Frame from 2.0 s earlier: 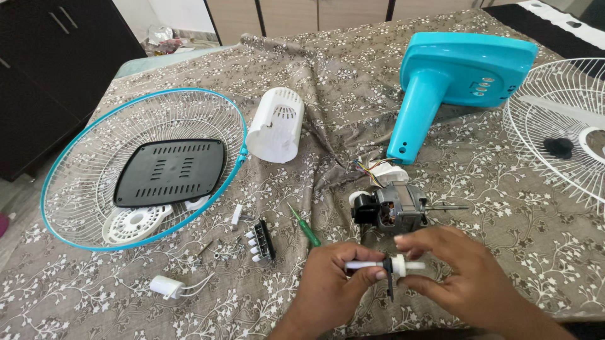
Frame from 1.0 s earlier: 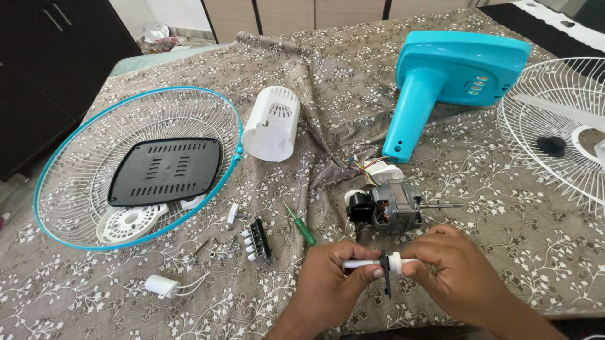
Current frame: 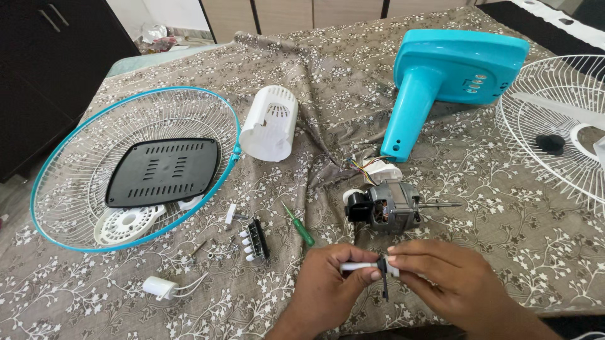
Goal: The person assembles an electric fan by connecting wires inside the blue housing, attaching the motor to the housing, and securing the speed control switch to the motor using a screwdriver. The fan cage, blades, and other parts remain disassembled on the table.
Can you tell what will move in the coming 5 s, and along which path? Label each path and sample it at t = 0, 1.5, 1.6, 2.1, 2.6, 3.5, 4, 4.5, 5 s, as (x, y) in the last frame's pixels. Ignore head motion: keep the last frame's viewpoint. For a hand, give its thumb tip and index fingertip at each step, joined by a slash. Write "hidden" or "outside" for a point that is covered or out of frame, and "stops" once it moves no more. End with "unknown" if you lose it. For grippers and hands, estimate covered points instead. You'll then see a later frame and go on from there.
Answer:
white oscillation knob shaft with gear and black cover: (380, 266) (377, 263) (378, 261) (375, 257) (367, 242) (365, 231) (363, 226) stops
left hand: (378, 272)/(378, 265) (381, 285)/(373, 244) (376, 293)/(372, 239) (378, 301)/(371, 249) (380, 281)/(359, 230) (377, 260)/(359, 220) (372, 255)/(355, 212) (371, 253)/(350, 202) (348, 222)/(342, 187)
right hand: (398, 280)/(395, 261) (387, 266)/(389, 239) (389, 260)/(393, 236) (385, 248)/(381, 243) (380, 245)/(376, 230) (379, 230)/(383, 218) (374, 233)/(382, 190) (371, 219)/(375, 192) (369, 218)/(373, 193)

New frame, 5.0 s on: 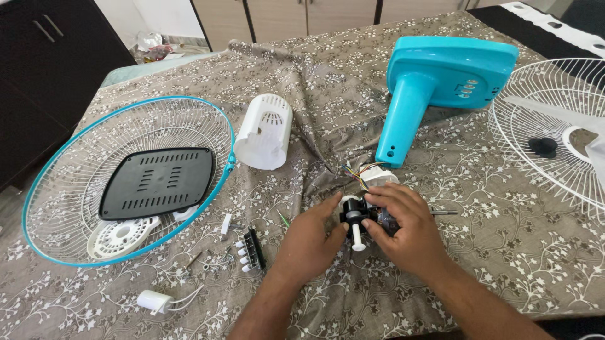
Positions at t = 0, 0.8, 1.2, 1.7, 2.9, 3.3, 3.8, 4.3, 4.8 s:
left hand: (344, 227)/(337, 192) (347, 222)/(345, 202) (346, 230)/(344, 200) (348, 227)/(344, 201) (349, 231)/(343, 202) (329, 236)/(321, 206) (213, 250)/(205, 237) (186, 283)/(178, 268) (207, 274)/(204, 267)
right hand: (364, 223)/(368, 197) (365, 220)/(370, 200) (365, 220)/(371, 199) (368, 221)/(371, 199) (370, 218)/(371, 200) (376, 217)/(379, 202) (308, 284)/(310, 277) (279, 305)/(279, 293) (247, 306)/(244, 297)

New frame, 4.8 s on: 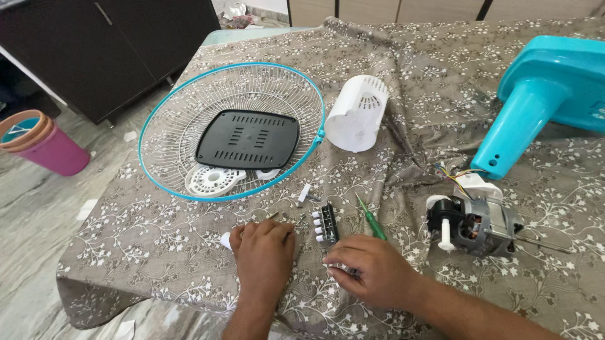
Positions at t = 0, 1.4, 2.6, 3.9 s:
left hand: (293, 234)/(290, 227) (386, 198)/(391, 204) (438, 232)/(444, 191) (454, 246)/(438, 197)
right hand: (331, 272)/(329, 263) (397, 212)/(398, 199) (521, 216)/(527, 210) (466, 231)/(475, 225)

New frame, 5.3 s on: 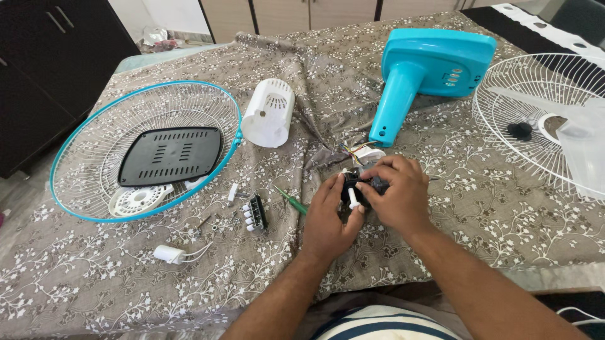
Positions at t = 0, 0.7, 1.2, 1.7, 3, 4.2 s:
white oscillation knob shaft with gear and black cover: (352, 193) (352, 193) (352, 193) (352, 193) (365, 201) (359, 197)
green screwdriver: (294, 202) (277, 189) (309, 196) (379, 188) (394, 206) (390, 201)
left hand: (360, 209)/(339, 174) (318, 208)/(313, 187) (308, 203)/(310, 190) (365, 225)/(386, 215) (360, 193)/(357, 174) (355, 189)/(350, 174)
right hand: (360, 189)/(365, 179) (365, 194)/(366, 179) (391, 178)/(393, 174) (390, 194)/(375, 197) (392, 215)/(393, 199) (390, 209)/(391, 201)

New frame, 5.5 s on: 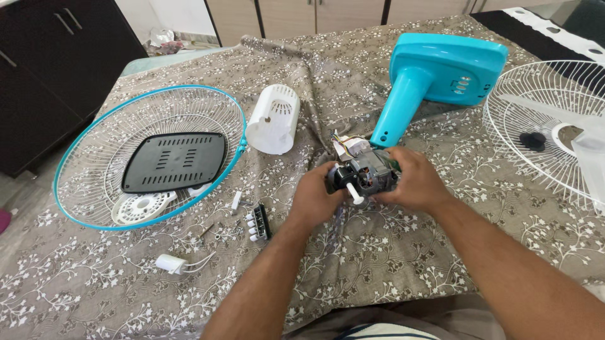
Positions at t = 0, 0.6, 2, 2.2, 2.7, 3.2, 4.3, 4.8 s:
green screwdriver: (393, 164) (396, 147) (365, 184) (368, 184) (366, 185) (366, 184) (363, 180) (369, 183)
left hand: (348, 195)/(339, 166) (333, 183)/(331, 151) (340, 178)/(333, 161) stops
right hand: (374, 201)/(386, 153) (389, 160)/(399, 161) (369, 191)/(372, 182) (371, 191)/(373, 184) (369, 192)/(371, 185) (370, 191)/(374, 185) (366, 189)/(376, 189) (372, 189)/(377, 183)

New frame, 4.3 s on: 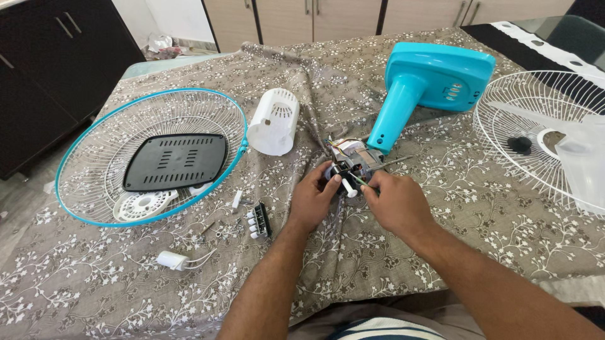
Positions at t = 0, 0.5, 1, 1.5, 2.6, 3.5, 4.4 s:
green screwdriver: (360, 181) (366, 184) (368, 184) (362, 179) (365, 186) (368, 185) (373, 184)
left hand: (339, 178)/(332, 164) (339, 180)/(331, 165) (340, 180)/(331, 164) (340, 181)/(332, 163) (345, 194)/(332, 165) (364, 201)/(325, 159) (363, 202)/(329, 162)

